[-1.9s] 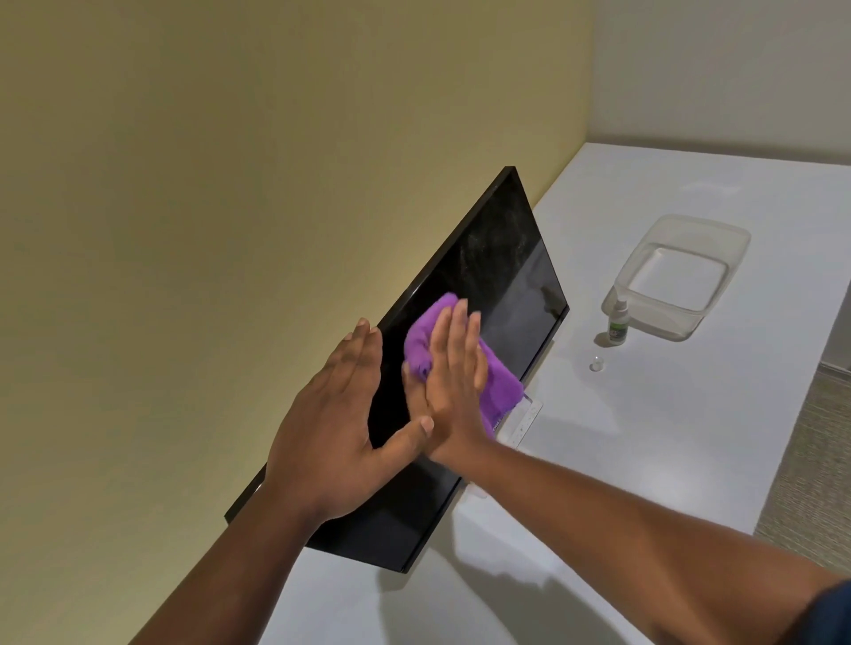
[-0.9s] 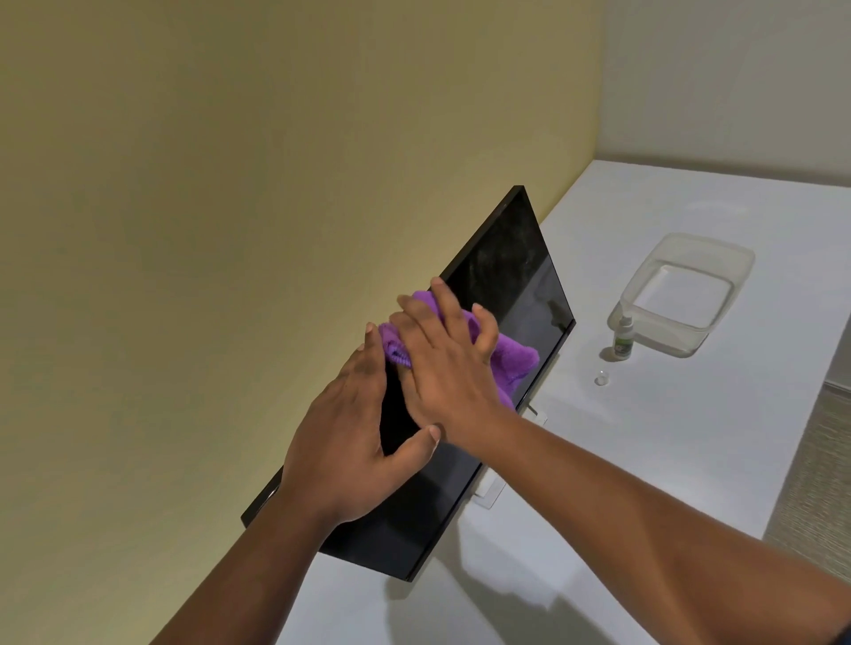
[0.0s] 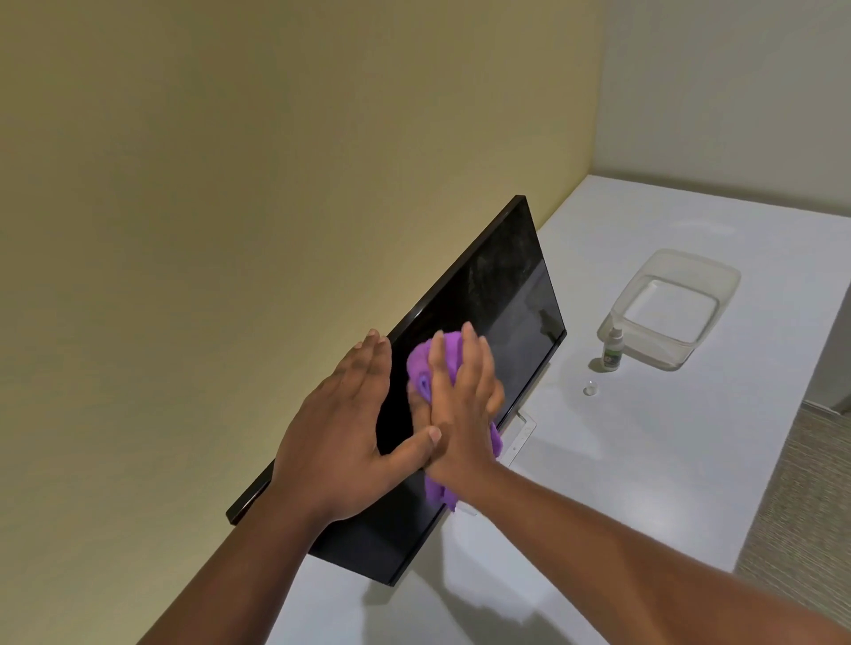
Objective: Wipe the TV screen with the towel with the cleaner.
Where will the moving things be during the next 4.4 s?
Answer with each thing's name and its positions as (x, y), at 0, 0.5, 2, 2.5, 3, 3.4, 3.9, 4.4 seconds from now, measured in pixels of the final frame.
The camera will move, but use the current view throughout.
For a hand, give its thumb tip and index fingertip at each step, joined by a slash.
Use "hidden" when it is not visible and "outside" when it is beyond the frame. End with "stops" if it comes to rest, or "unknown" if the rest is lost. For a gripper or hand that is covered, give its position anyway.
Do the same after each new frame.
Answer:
purple microfiber towel: (449, 396) (475, 398) (503, 420) (495, 424) (507, 426) (508, 431) (524, 402) (526, 394)
left hand: (430, 429)/(384, 332) (431, 417)/(385, 330) (477, 368)/(432, 279) (486, 377)/(436, 280) stops
right hand: (410, 381)/(444, 320) (422, 406)/(453, 350) (458, 404)/(502, 370) (472, 394)/(519, 376) (487, 387)/(529, 375) (503, 389)/(537, 379) (519, 365)/(549, 364) (534, 347)/(560, 348)

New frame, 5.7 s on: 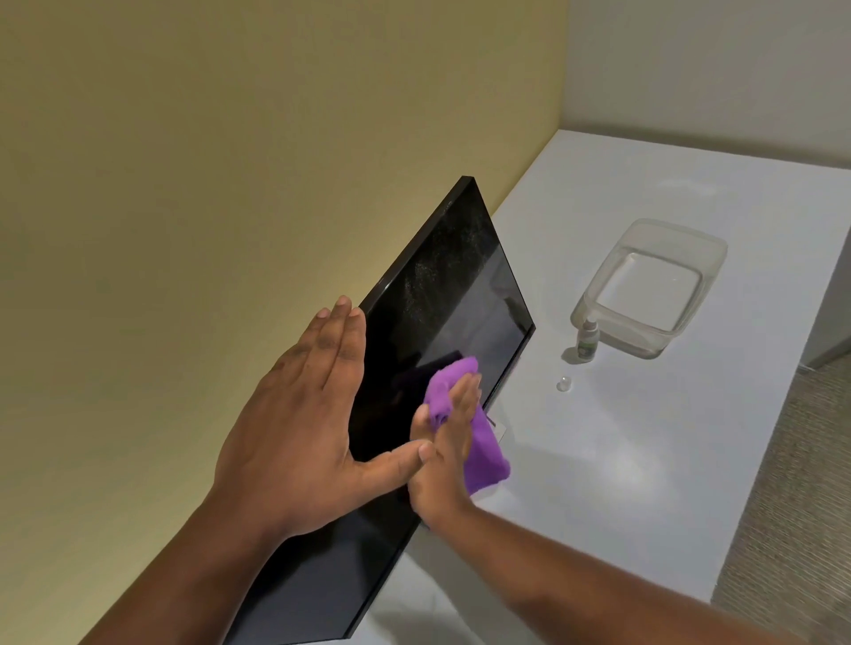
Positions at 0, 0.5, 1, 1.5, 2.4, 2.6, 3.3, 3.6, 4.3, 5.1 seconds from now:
purple microfiber towel: (469, 424) (472, 421) (475, 418) (458, 422) (478, 398) (456, 391) (497, 376) (494, 396) (479, 374) (498, 353)

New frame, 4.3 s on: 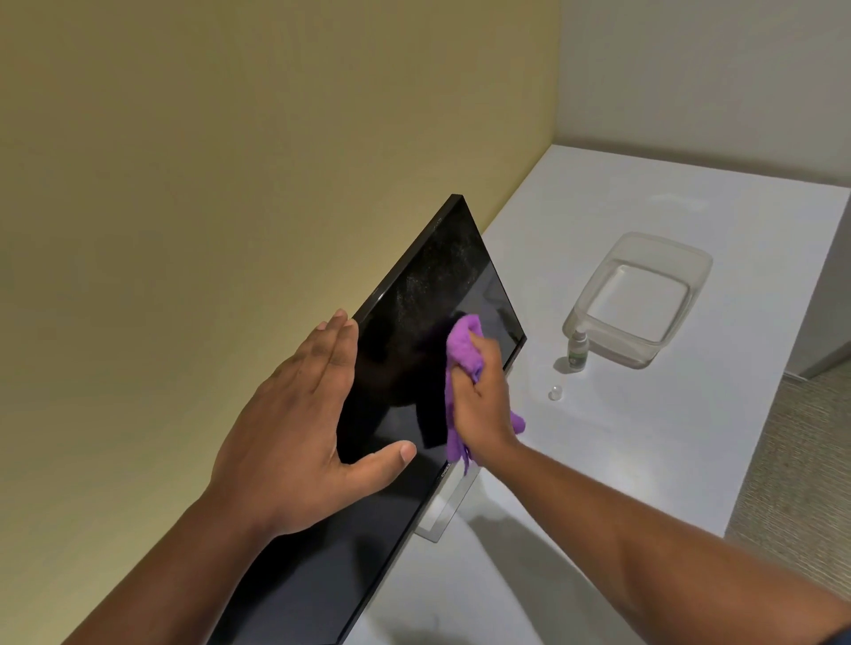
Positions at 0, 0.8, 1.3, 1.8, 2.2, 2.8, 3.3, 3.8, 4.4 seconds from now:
purple microfiber towel: (468, 383) (487, 363) (506, 386) (513, 379) (517, 370) (490, 403) (474, 409) (459, 406) (467, 369)
left hand: (405, 446)/(354, 316) (402, 446)/(349, 316) (403, 444)/(351, 316) (407, 441)/(349, 318) (406, 430)/(351, 312) (412, 403)/(360, 303) (414, 405)/(360, 299) (411, 403)/(360, 301) (414, 404)/(368, 303)
right hand: (469, 360)/(467, 336) (489, 342)/(495, 312) (514, 347)/(508, 340) (515, 339)/(512, 328) (490, 373)/(511, 345) (488, 378)/(499, 359) (439, 426)/(472, 376) (406, 426)/(442, 366) (402, 346)/(455, 311)

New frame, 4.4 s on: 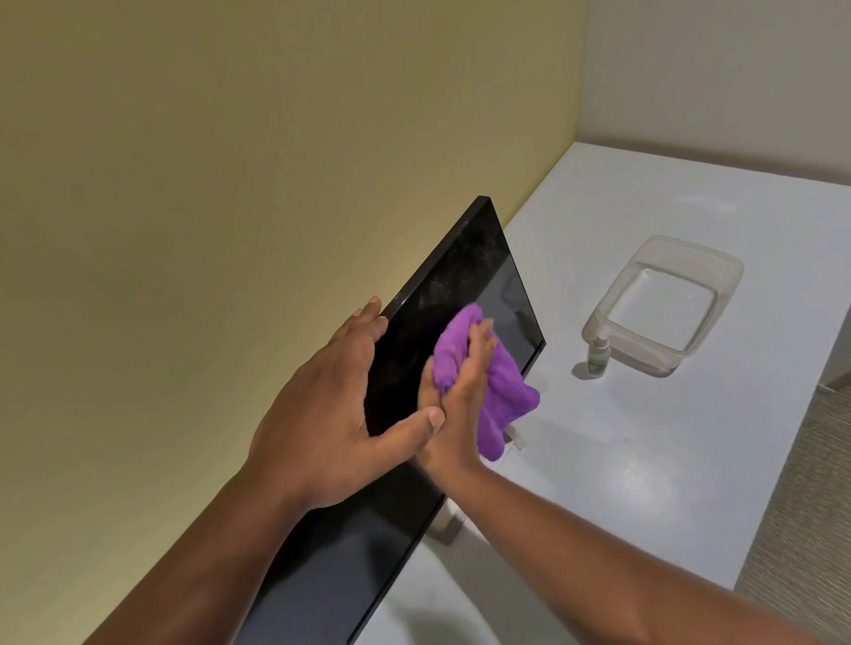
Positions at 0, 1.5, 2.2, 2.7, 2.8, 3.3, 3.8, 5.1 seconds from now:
purple microfiber towel: (487, 378) (451, 387) (466, 370) (454, 358) (455, 376) (473, 376) (494, 364) (477, 347)
left hand: (435, 417)/(389, 310) (432, 418)/(360, 285) (430, 414)/(381, 300) (428, 416)/(378, 305) (426, 413)/(379, 305) (425, 411)/(381, 302) (431, 411)/(382, 300) (460, 356)/(408, 258)
right hand: (422, 353)/(476, 317) (378, 419)/(412, 346) (406, 349)/(456, 317) (379, 344)/(433, 287) (399, 390)/(435, 328) (417, 397)/(442, 332) (438, 363)/(480, 311) (411, 354)/(454, 291)

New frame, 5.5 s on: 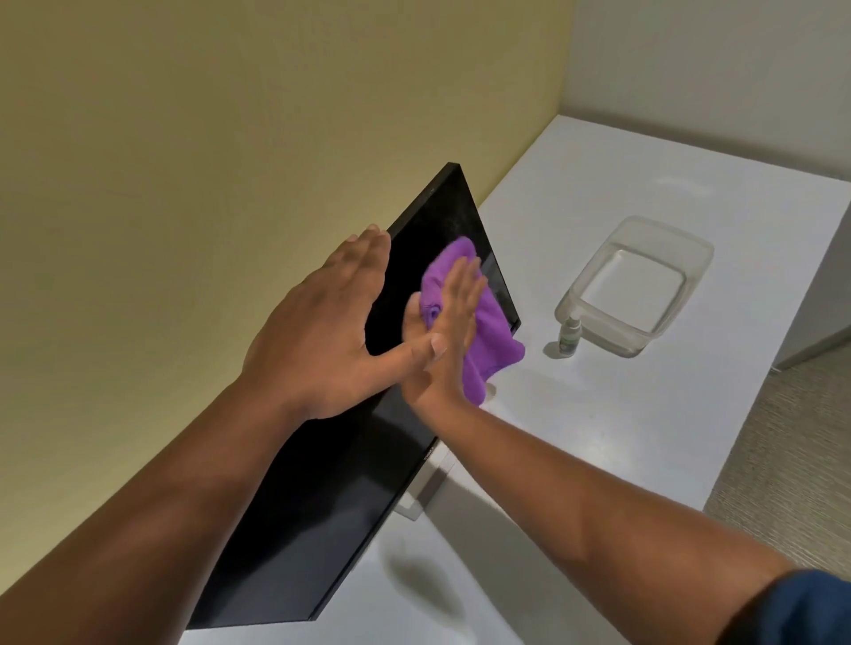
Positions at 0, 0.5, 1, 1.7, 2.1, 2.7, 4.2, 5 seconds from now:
purple microfiber towel: (471, 317) (474, 304) (477, 290) (497, 307) (470, 334) (480, 295) (474, 270) (455, 247)
left hand: (436, 337)/(382, 229) (437, 340)/(382, 229) (438, 342)/(383, 229) (443, 341)/(388, 224) (445, 347)/(389, 226) (447, 346)/(392, 226) (453, 346)/(376, 203) (457, 348)/(352, 179)
right hand: (403, 281)/(461, 261) (407, 304)/(459, 254) (413, 259)/(470, 227) (450, 283)/(495, 252) (404, 343)/(446, 281) (425, 278)/(472, 234) (398, 248)/(454, 207) (415, 261)/(404, 216)

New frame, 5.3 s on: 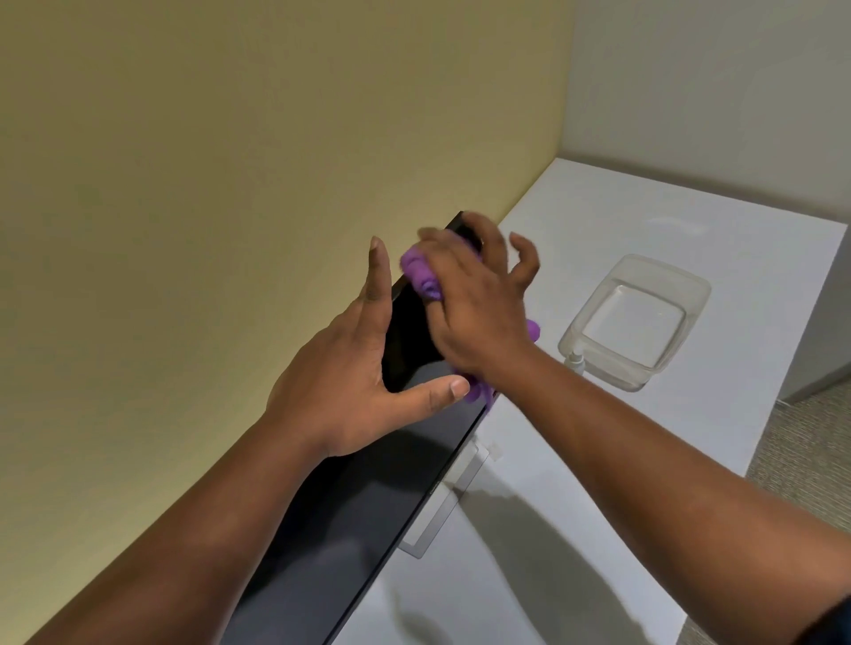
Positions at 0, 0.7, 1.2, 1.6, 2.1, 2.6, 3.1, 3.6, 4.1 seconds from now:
purple microfiber towel: (465, 295) (471, 287) (501, 268) (479, 289) (455, 295) (484, 315) (496, 316) (501, 332) (497, 338)
left hand: (467, 391)/(378, 236) (463, 387)/(391, 251) (461, 388)/(402, 268) (464, 392)/(406, 266) (455, 394)/(389, 256) (448, 389)/(394, 270) (453, 390)/(397, 268) stops
right hand: (440, 287)/(426, 242) (455, 269)/(440, 228) (470, 249)/(454, 213) (454, 266)/(437, 232) (408, 314)/(390, 273) (435, 318)/(463, 259) (439, 303)/(491, 255) (462, 284)/(500, 253) (470, 294)/(506, 273)

